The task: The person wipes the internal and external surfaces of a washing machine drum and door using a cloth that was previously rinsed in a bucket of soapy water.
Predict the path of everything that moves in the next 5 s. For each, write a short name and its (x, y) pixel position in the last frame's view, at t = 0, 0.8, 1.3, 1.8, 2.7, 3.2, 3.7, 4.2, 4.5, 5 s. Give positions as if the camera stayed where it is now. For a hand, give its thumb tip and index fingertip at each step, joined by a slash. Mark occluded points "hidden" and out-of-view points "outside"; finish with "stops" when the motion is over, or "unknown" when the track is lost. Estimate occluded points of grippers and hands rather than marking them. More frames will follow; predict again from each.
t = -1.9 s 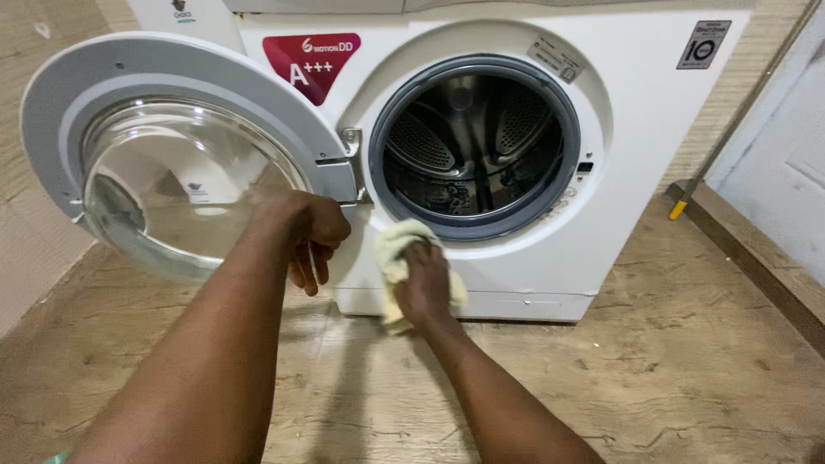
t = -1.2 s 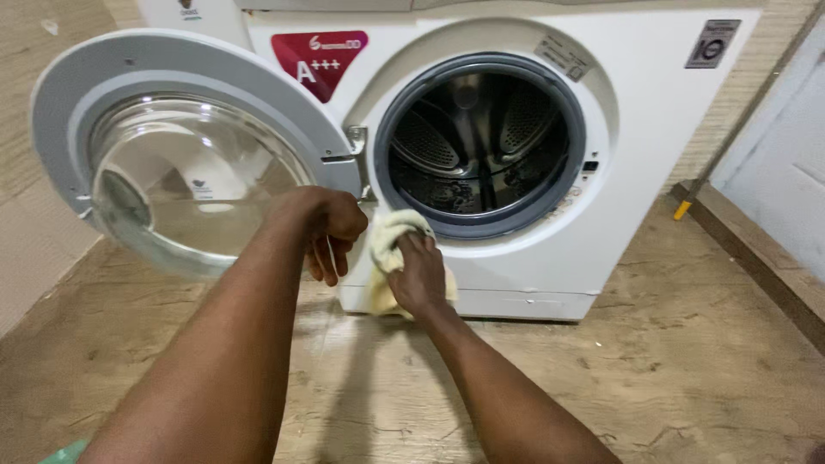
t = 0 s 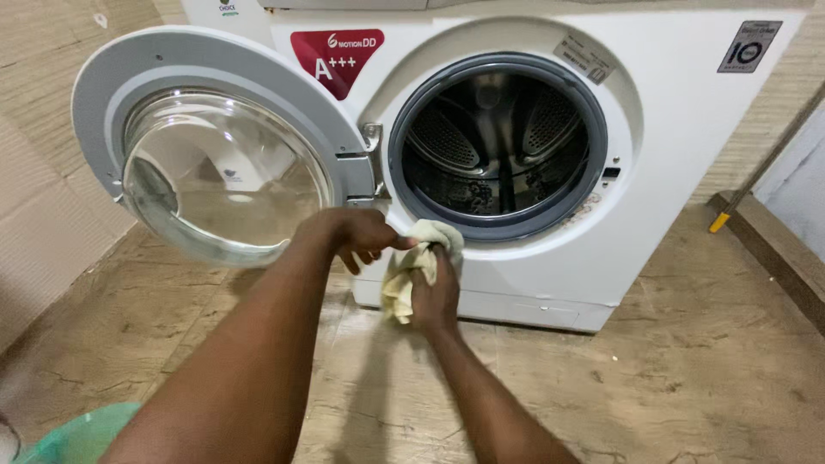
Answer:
pale yellow cloth: (419, 267) (423, 267) (405, 252) (384, 246) (237, 174) (227, 171) (228, 177) (243, 195) (251, 195) (201, 235)
round washing machine door: (222, 152) (222, 152) (222, 152) (241, 159) (241, 168) (238, 164) (235, 173) (211, 206) (213, 214) (214, 219)
left hand: (412, 242)/(387, 244) (429, 209)/(423, 238) (359, 186)/(340, 189) (115, 63)/(19, 13) (123, 54)/(100, 59) (121, 62)/(114, 81) (108, 73)/(99, 77) (62, 101)/(68, 109) (50, 115)/(59, 121) (47, 122)/(54, 131)
right hand: (417, 270)/(433, 246) (474, 240)/(439, 237) (456, 222)/(419, 212) (437, 209)/(407, 198) (195, 192)/(181, 134) (165, 201)/(161, 158) (167, 199)/(187, 153) (204, 195)/(228, 147) (196, 198)/(226, 150) (131, 301)/(116, 262)

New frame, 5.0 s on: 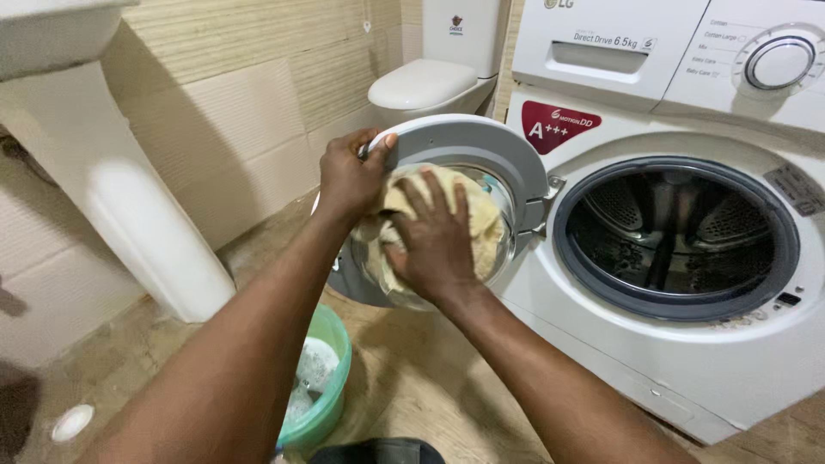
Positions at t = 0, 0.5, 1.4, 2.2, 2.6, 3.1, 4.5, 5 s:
pale yellow cloth: (436, 226) (472, 194) (480, 180) (508, 230) (515, 239) (547, 231) (530, 260) (520, 251)
round washing machine door: (432, 213) (434, 214) (432, 216) (431, 204) (434, 203) (422, 198) (429, 197) (428, 198)
left hand: (391, 136)/(383, 138) (388, 137)/(389, 147) (394, 140)/(391, 139) (395, 130)/(393, 128) (406, 127)/(398, 124) (423, 148)/(381, 111) stops
right hand: (385, 251)/(386, 225) (451, 176)/(488, 153) (464, 164)/(507, 146) (521, 191)/(533, 183) (524, 203)/(520, 207) (544, 211)/(566, 197) (517, 240)/(533, 229) (523, 240)/(526, 229)

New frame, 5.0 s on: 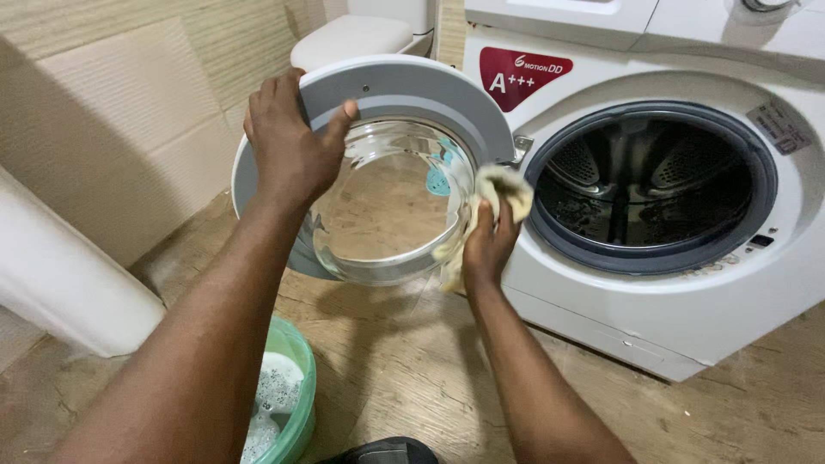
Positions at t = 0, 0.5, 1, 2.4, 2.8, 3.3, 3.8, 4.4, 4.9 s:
pale yellow cloth: (485, 219) (495, 202) (409, 206) (396, 186) (370, 204) (403, 160) (379, 237) (426, 159) (472, 226)
round washing machine door: (374, 174) (383, 166) (388, 173) (392, 168) (384, 170) (387, 155) (388, 168) (402, 152) (408, 156)
left hand: (353, 111)/(301, 73) (341, 121)/(298, 65) (295, 69)/(302, 80) (320, 65)/(336, 67) (283, 93)/(286, 105) (253, 140)/(278, 158) (261, 149)/(280, 163) (286, 145)/(297, 157) (277, 150)/(288, 157)
right hand: (487, 207)/(488, 194) (493, 183)/(517, 164) (364, 239)/(371, 229) (341, 191)/(348, 172) (319, 245)/(326, 236) (357, 160)/(367, 145) (332, 284)/(334, 256) (401, 143)/(429, 119) (507, 199)/(536, 201)

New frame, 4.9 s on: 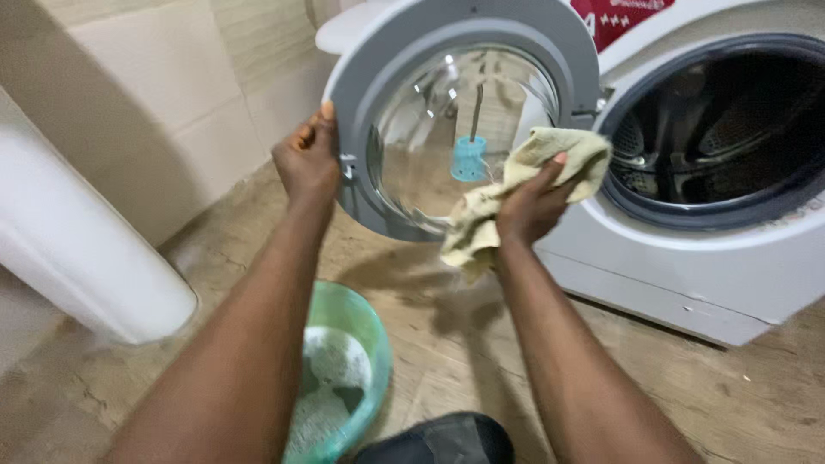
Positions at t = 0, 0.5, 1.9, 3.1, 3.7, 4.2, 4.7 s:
pale yellow cloth: (522, 191) (410, 250) (543, 159) (500, 233) (503, 226) (417, 250) (415, 195)
round washing machine door: (462, 116) (451, 121) (456, 128) (453, 137) (447, 133) (456, 117) (464, 116)
left hand: (330, 109)/(336, 121) (319, 115)/(322, 125) (324, 121)/(327, 129) (325, 121)/(327, 128) (319, 110)/(323, 119) (321, 113)/(324, 123) (325, 125)/(331, 137)
right hand: (565, 158)/(589, 163) (532, 206)/(523, 210) (567, 131)/(549, 132) (544, 228)/(524, 229) (538, 209)/(522, 211) (440, 206)/(427, 211) (465, 136)/(460, 128)

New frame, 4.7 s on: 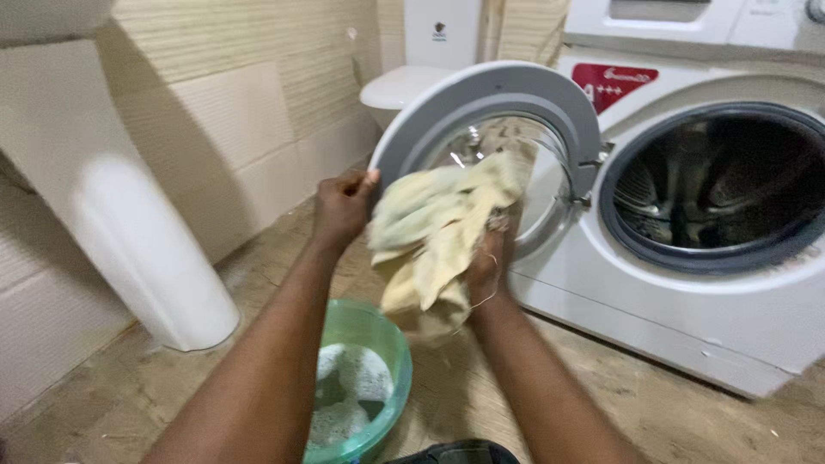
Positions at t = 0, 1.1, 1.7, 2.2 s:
pale yellow cloth: (442, 235) (454, 156) (443, 154) (475, 161)
left hand: (372, 179)/(375, 189) (322, 137)/(372, 154) (332, 138)/(377, 169) (340, 144)/(377, 171)
right hand: (483, 189)/(480, 183) (406, 153)/(421, 126) (411, 152)/(403, 140) (406, 154)/(411, 131)

